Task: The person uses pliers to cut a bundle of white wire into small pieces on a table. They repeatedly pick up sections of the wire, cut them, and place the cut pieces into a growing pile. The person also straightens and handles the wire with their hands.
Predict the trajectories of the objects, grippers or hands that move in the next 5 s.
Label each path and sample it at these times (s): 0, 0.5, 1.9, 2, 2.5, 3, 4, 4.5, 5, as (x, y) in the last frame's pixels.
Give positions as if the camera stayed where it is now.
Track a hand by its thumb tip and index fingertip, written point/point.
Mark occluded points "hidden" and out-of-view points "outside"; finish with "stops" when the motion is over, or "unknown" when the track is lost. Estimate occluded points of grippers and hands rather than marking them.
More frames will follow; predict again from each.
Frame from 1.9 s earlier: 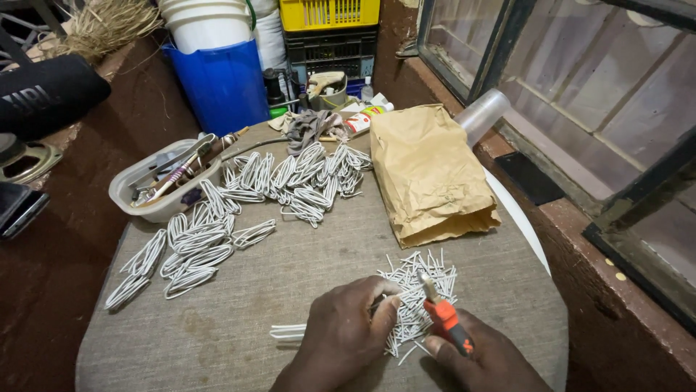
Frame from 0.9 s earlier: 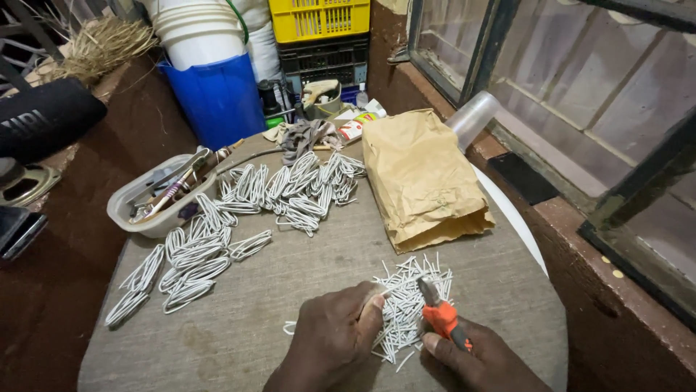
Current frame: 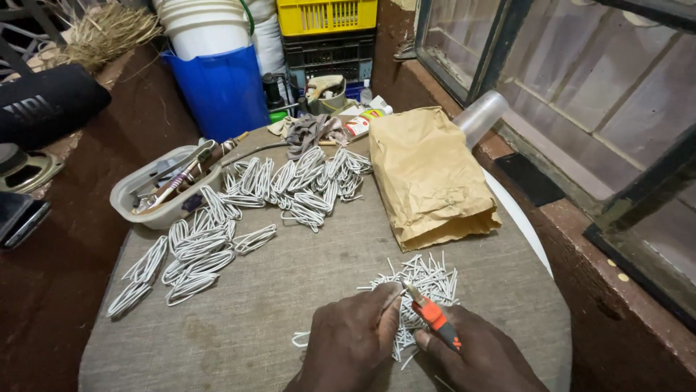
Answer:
orange-handled cutting pliers: (431, 313) (445, 307) (429, 322) (428, 320) (436, 314) (433, 328) (420, 351) (396, 360) (396, 360)
length of white wire: (389, 298) (390, 300) (391, 299) (392, 300) (375, 306) (391, 309) (360, 280) (367, 290) (381, 301)
left hand: (394, 307)/(397, 286) (396, 305)/(392, 306) (395, 302)/(394, 309) (396, 304)/(394, 307) (395, 307)/(385, 312) (402, 314)/(393, 331) (374, 285)/(364, 276) (380, 287)/(386, 301) (392, 290)/(393, 260)
right hand: (419, 331)/(418, 314) (424, 325)/(414, 305) (420, 344)/(408, 297) (419, 342)/(412, 305) (421, 335)/(416, 312) (422, 351)/(407, 370) (419, 388)/(395, 370) (435, 319)/(439, 302) (406, 333)/(412, 345)

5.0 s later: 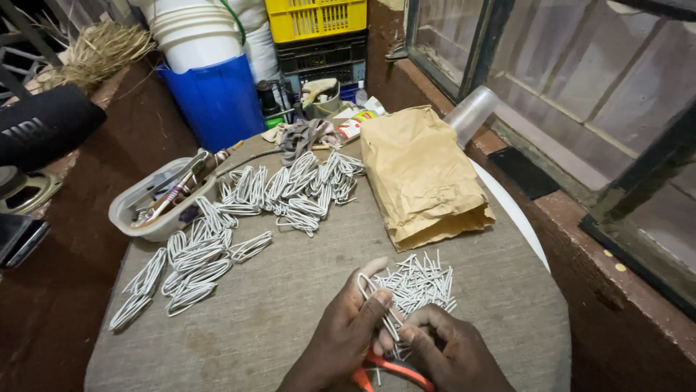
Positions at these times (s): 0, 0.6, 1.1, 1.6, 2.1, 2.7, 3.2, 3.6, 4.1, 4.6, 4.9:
orange-handled cutting pliers: (375, 367) (375, 367) (375, 367) (375, 367) (375, 367) (375, 367) (375, 367) (375, 367) (375, 367) (371, 366) (404, 353)
length of white wire: (378, 302) (379, 286) (384, 292) (434, 305) (442, 287) (441, 295) (426, 297) (422, 301) (417, 301) (355, 248) (355, 252)
left hand: (387, 291)/(389, 260) (382, 285)/(380, 254) (380, 284)/(390, 257) (398, 327)/(425, 301) (403, 308)/(424, 284) (417, 325)/(444, 305) (407, 321)/(426, 305) (404, 325)/(406, 303) (402, 321)/(427, 309) (350, 272)/(366, 250) (345, 279)/(366, 267)
right hand: (406, 332)/(411, 344) (422, 326)/(421, 344) (429, 333)/(418, 315) (479, 304)/(468, 302) (488, 281)/(461, 271) (481, 269)/(454, 269) (432, 287)/(435, 275) (429, 288)/(436, 287) (432, 286)/(426, 277) (399, 389)/(407, 376) (424, 380)/(419, 349)

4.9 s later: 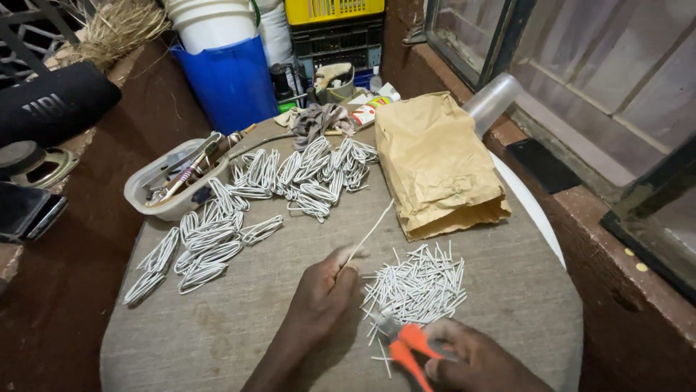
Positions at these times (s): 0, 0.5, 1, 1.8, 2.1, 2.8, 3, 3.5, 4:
orange-handled cutting pliers: (408, 342) (505, 310) (473, 317) (429, 312) (440, 306) (461, 299) (458, 306) (467, 309) (433, 308)
length of white wire: (362, 240) (400, 266) (401, 284) (395, 295) (400, 295) (401, 290) (408, 288) (396, 286) (395, 290)
left hand: (351, 266)/(373, 255) (396, 284)/(400, 276) (403, 292)/(404, 277) (405, 297)/(403, 289) (401, 304)/(409, 288) (401, 299)/(400, 284) (400, 300)/(402, 290) (395, 290)/(397, 293) (402, 298)/(403, 299)
right hand: (426, 369)/(422, 339) (503, 339)/(485, 312) (460, 340)/(438, 327) (439, 331)/(425, 311) (437, 327)/(457, 287) (442, 319)/(434, 301) (441, 323)/(435, 303) (458, 332)/(450, 325) (433, 331)/(425, 289)

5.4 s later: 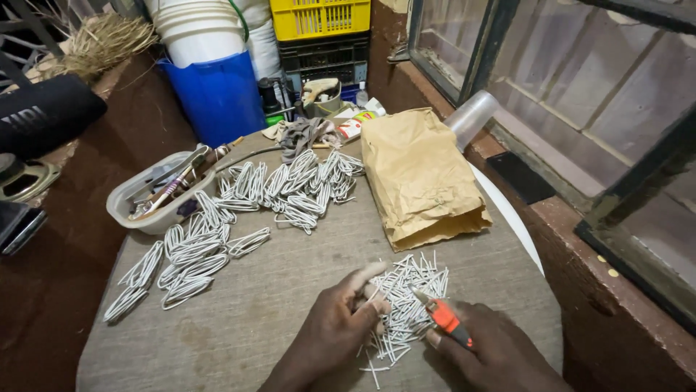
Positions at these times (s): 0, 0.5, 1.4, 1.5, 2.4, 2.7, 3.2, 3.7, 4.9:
orange-handled cutting pliers: (444, 316) (439, 320) (423, 317) (424, 317) (416, 329) (407, 331) (417, 357) (395, 360) (429, 375)
length of white wire: (373, 295) (374, 292) (372, 301) (372, 301) (378, 301) (373, 275) (366, 280) (375, 297) (392, 315)
left hand: (386, 302)/(389, 261) (383, 304)/(387, 295) (390, 299)/(384, 307) (390, 298)/(384, 302) (390, 304)/(385, 303) (373, 287)/(375, 294) (373, 286)/(373, 289) (382, 300)/(382, 293) (388, 290)/(382, 298)
right hand: (431, 337)/(425, 299) (434, 343)/(436, 310) (412, 335)/(410, 303) (411, 336)/(412, 316) (395, 348)/(419, 378) (400, 359)/(376, 368) (422, 383)/(404, 377) (394, 352)/(402, 353) (412, 301)/(421, 330)

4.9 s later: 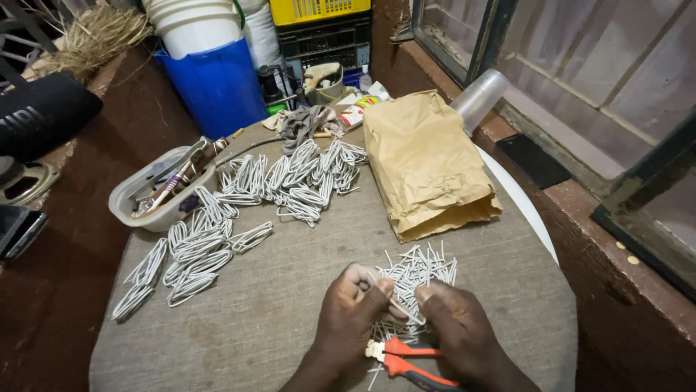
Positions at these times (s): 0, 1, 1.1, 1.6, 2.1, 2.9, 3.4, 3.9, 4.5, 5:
orange-handled cutting pliers: (398, 357) (398, 357) (398, 357) (398, 357) (398, 357) (398, 357) (398, 357) (398, 357) (424, 336) (433, 310)
length of white wire: (398, 307) (443, 317) (445, 338) (451, 335) (454, 313) (449, 298) (446, 296) (371, 255) (365, 261) (381, 267)
left hand: (393, 282)/(387, 290) (429, 348)/(425, 354) (434, 352)/(439, 352) (440, 335)/(435, 355) (441, 329)/(460, 305) (435, 311)/(446, 311) (435, 310)/(452, 314) (363, 286)/(380, 268) (359, 288)/(380, 279) (380, 275)/(398, 283)
right hand: (418, 292)/(428, 322) (427, 271)/(439, 321) (415, 283)/(446, 319) (497, 268)/(465, 311) (520, 239)/(483, 281) (519, 218)/(478, 260) (501, 217)/(467, 257) (422, 319)/(437, 326) (436, 355)/(433, 338) (452, 334)/(425, 350)

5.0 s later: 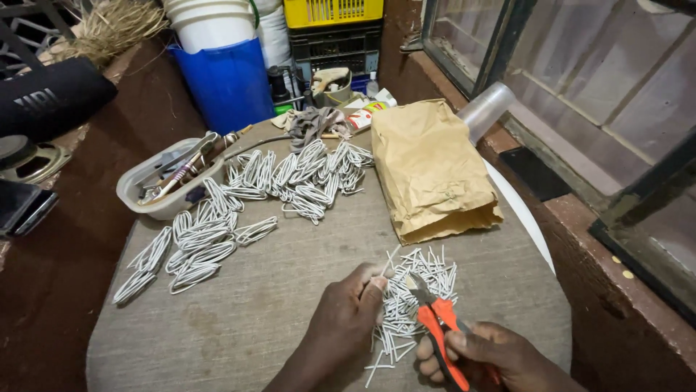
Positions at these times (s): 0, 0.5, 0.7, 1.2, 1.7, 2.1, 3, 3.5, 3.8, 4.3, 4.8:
orange-handled cutting pliers: (434, 314) (427, 331) (427, 327) (437, 320) (439, 313) (431, 314) (449, 300) (441, 310) (441, 317) (424, 314) (420, 312)
length of white wire: (385, 269) (382, 299) (380, 297) (380, 291) (391, 289) (392, 290) (393, 290) (389, 288) (388, 283) (388, 293) (388, 290)
left hand: (384, 276)/(400, 286) (406, 302)/(395, 317) (405, 299)/(396, 314) (406, 299)/(397, 299) (395, 295)/(396, 306) (398, 297)/(398, 306) (397, 296)/(407, 290) (386, 289)/(402, 302) (390, 287)/(398, 301) (394, 297)/(394, 311) (393, 296)/(398, 300)
right hand: (452, 338)/(423, 353) (440, 343)/(435, 339) (431, 360)/(467, 361) (439, 363)/(440, 314) (449, 359)/(432, 308) (447, 360)/(430, 308) (434, 314)/(431, 317) (431, 335)/(428, 341) (444, 347)/(427, 329) (423, 341)/(412, 312) (412, 337)/(403, 309)

